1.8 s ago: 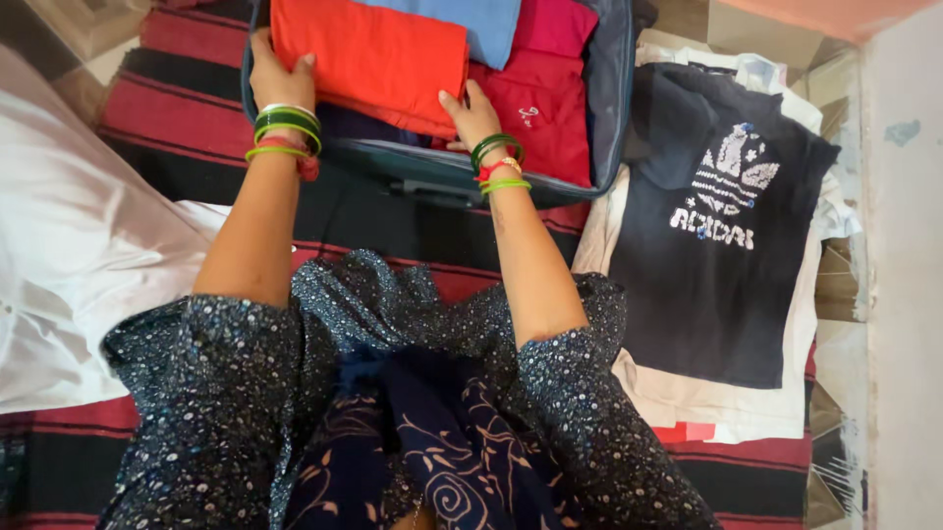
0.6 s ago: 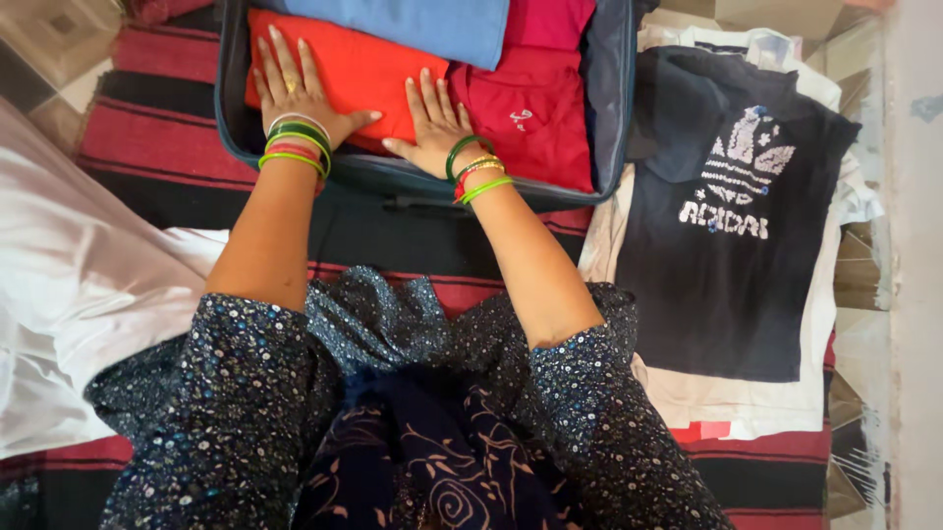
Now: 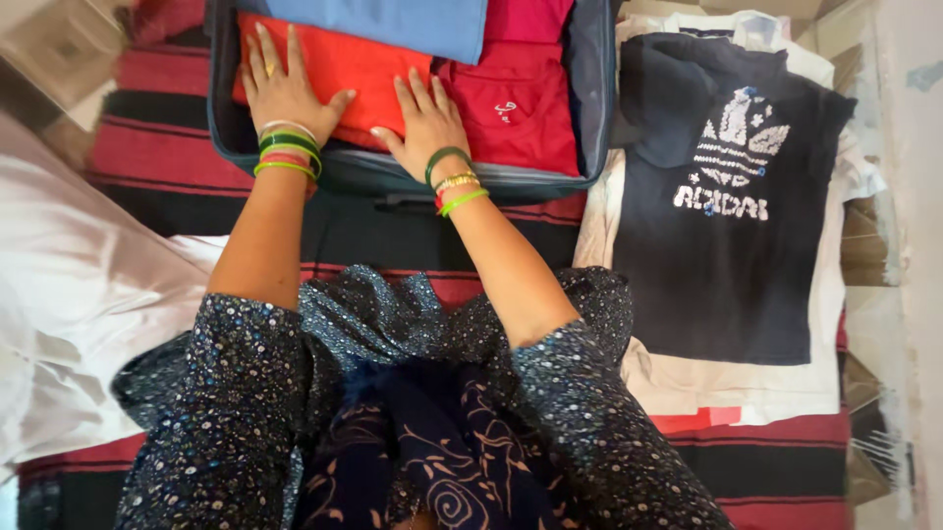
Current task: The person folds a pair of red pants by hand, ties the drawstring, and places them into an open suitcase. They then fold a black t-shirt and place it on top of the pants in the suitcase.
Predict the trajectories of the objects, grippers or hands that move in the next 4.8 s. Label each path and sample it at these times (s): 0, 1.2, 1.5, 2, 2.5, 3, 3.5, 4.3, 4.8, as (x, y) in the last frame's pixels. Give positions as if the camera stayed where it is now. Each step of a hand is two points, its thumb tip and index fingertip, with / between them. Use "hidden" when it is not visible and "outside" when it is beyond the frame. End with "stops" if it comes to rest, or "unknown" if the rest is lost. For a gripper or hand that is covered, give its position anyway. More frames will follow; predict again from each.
folded red-orange pants: (339, 79) (333, 150) stops
black Adidas t-shirt: (719, 199) (718, 210) (718, 214) (727, 218) (698, 263) (579, 340) (551, 330) (375, 347) (396, 353)
left hand: (352, 96)/(283, 25) (393, 325)/(393, 312) (394, 328)/(394, 318) (392, 330)/(392, 321) (500, 320)/(513, 315) (503, 385)/(514, 346) (435, 356)/(449, 340) (177, 359)/(209, 330) (249, 390)/(271, 366)
right hand: (378, 130)/(400, 78) (626, 290)/(629, 286) (624, 298)/(627, 293) (661, 302)/(660, 302) (636, 349)/(633, 347) (580, 331)/(573, 310) (636, 314)/(641, 306) (466, 319)/(469, 312) (455, 290)/(475, 268)

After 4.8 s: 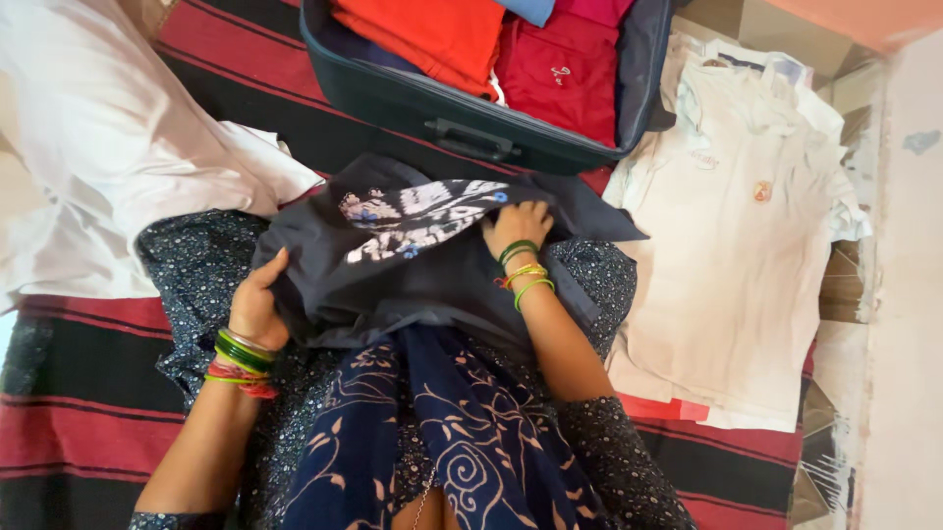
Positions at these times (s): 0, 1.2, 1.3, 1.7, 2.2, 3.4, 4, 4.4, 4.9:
black Adidas t-shirt: (427, 253) (429, 187) (436, 137) (451, 190) (446, 204) (489, 294) (489, 294) (479, 297) (463, 291)
left hand: (283, 250)/(306, 236) (151, 112)/(167, 100) (118, 94)/(124, 78) (232, 250)/(235, 226) (235, 249)/(226, 253) (312, 347)/(329, 315) (379, 251)/(353, 218) (308, 222)/(298, 216) (232, 226)/(212, 214)
right hand: (483, 220)/(506, 205) (691, 181)/(708, 158) (763, 180)/(794, 158) (664, 292)/(686, 265) (632, 288)/(639, 275) (659, 368)/(647, 348) (637, 292)/(653, 277) (654, 295)/(656, 297) (633, 272)/(637, 258)

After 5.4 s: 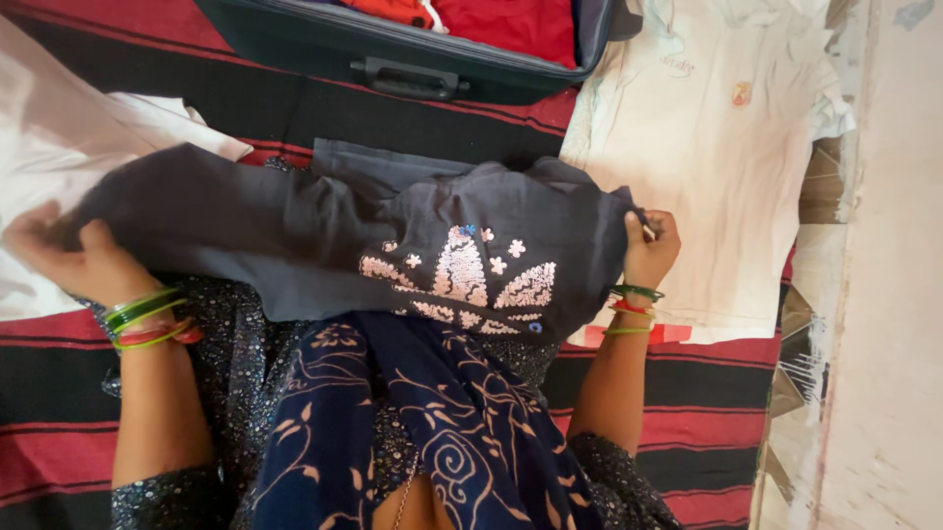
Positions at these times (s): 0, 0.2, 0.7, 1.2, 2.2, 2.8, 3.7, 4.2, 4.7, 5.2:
black Adidas t-shirt: (420, 247) (421, 247) (432, 238) (437, 235) (451, 227) (448, 217) (365, 180) (516, 221) (520, 221) (524, 216)
left hand: (96, 229)/(49, 208) (173, 201)/(153, 182) (323, 201)/(318, 168) (320, 214)/(305, 209) (417, 268)/(422, 241) (418, 282)/(437, 265) (420, 248)/(406, 217) (399, 267)/(383, 247) (394, 226)/(409, 218) (440, 312)/(440, 255)
right hand: (629, 216)/(639, 217) (635, 223)/(643, 226) (589, 232)/(600, 197) (573, 229)/(593, 209) (435, 294)/(422, 263) (482, 246)/(484, 227) (414, 301)/(444, 298) (612, 258)/(643, 276) (642, 244)/(661, 249) (680, 244)/(700, 235)

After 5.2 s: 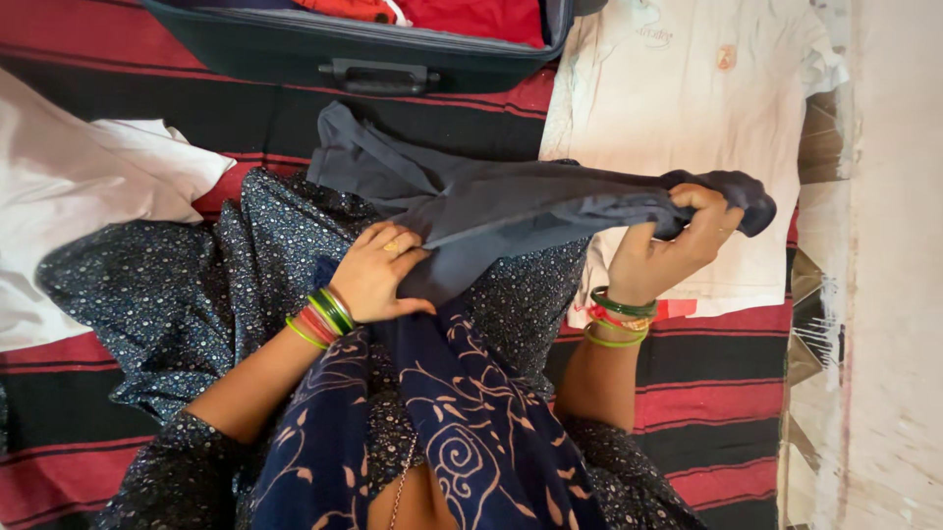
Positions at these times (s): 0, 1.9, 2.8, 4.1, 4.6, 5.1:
black Adidas t-shirt: (501, 206) (412, 164) (504, 217) (590, 238) (523, 268) (537, 264)
left hand: (431, 311)/(425, 254) (31, 192)/(40, 180) (428, 267)/(422, 243) (337, 150)/(332, 154) (273, 241)/(238, 238) (284, 254)/(268, 239)
right hand: (657, 217)/(675, 206) (676, 177)/(678, 146) (650, 290)/(652, 268) (872, 349)/(908, 347) (862, 345)/outside (881, 344)/(921, 330)

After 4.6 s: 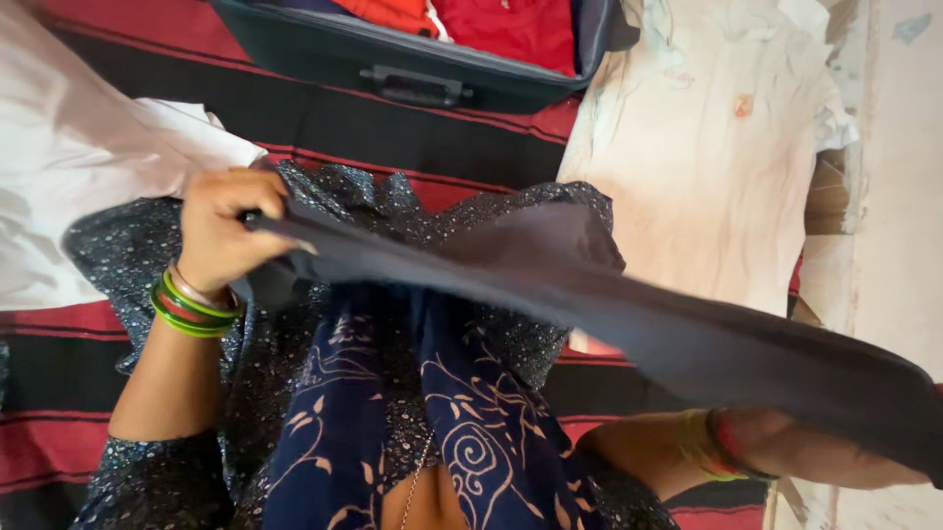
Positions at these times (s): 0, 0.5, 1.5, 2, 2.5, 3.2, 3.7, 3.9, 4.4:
black Adidas t-shirt: (553, 280) (559, 279) (527, 272) (500, 238) (486, 240) (491, 245) (458, 241) (448, 242) (445, 244)
left hand: (310, 227)/(277, 220) (309, 243)/(297, 227) (301, 274)/(292, 260) (323, 270)/(314, 255) (323, 273)/(324, 257) (336, 272)/(367, 254) (296, 245)/(303, 226) (273, 250)/(290, 232) (245, 208)/(243, 197)
right hand: (870, 386)/outside (885, 389)/(923, 381) (743, 325)/(737, 308) (399, 273)/(396, 221) (376, 278)/(378, 267) (407, 315)/(404, 301) (452, 236)/(450, 219) (433, 238)/(441, 229) (330, 311)/(324, 304)

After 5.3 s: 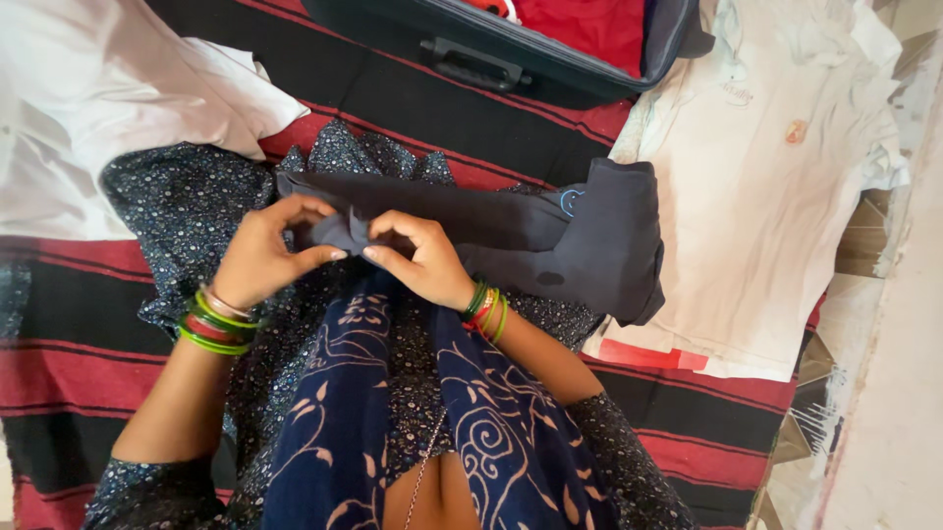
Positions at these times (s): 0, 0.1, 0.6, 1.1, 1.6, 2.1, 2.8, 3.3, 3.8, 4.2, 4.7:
black Adidas t-shirt: (494, 236) (494, 235) (492, 237) (474, 235) (476, 237) (484, 228) (470, 219) (467, 219) stops
left hand: (337, 256)/(328, 216) (339, 258)/(328, 213) (320, 278)/(325, 269) (311, 267)/(312, 251) (280, 274)/(285, 257) (259, 203)/(241, 208) (209, 212)/(212, 200) (226, 233)/(236, 209) (230, 263)/(243, 216) (234, 255)/(241, 230) (232, 260)/(233, 232)
right hand: (369, 251)/(373, 243) (369, 253)/(372, 246) (353, 272)/(352, 266) (580, 200)/(578, 173) (630, 222)/(627, 210) (686, 254)/(691, 244) (630, 381)/(625, 350) (637, 270)/(663, 232) (664, 255)/(677, 250) (660, 269)/(655, 259) (658, 268)/(664, 248)

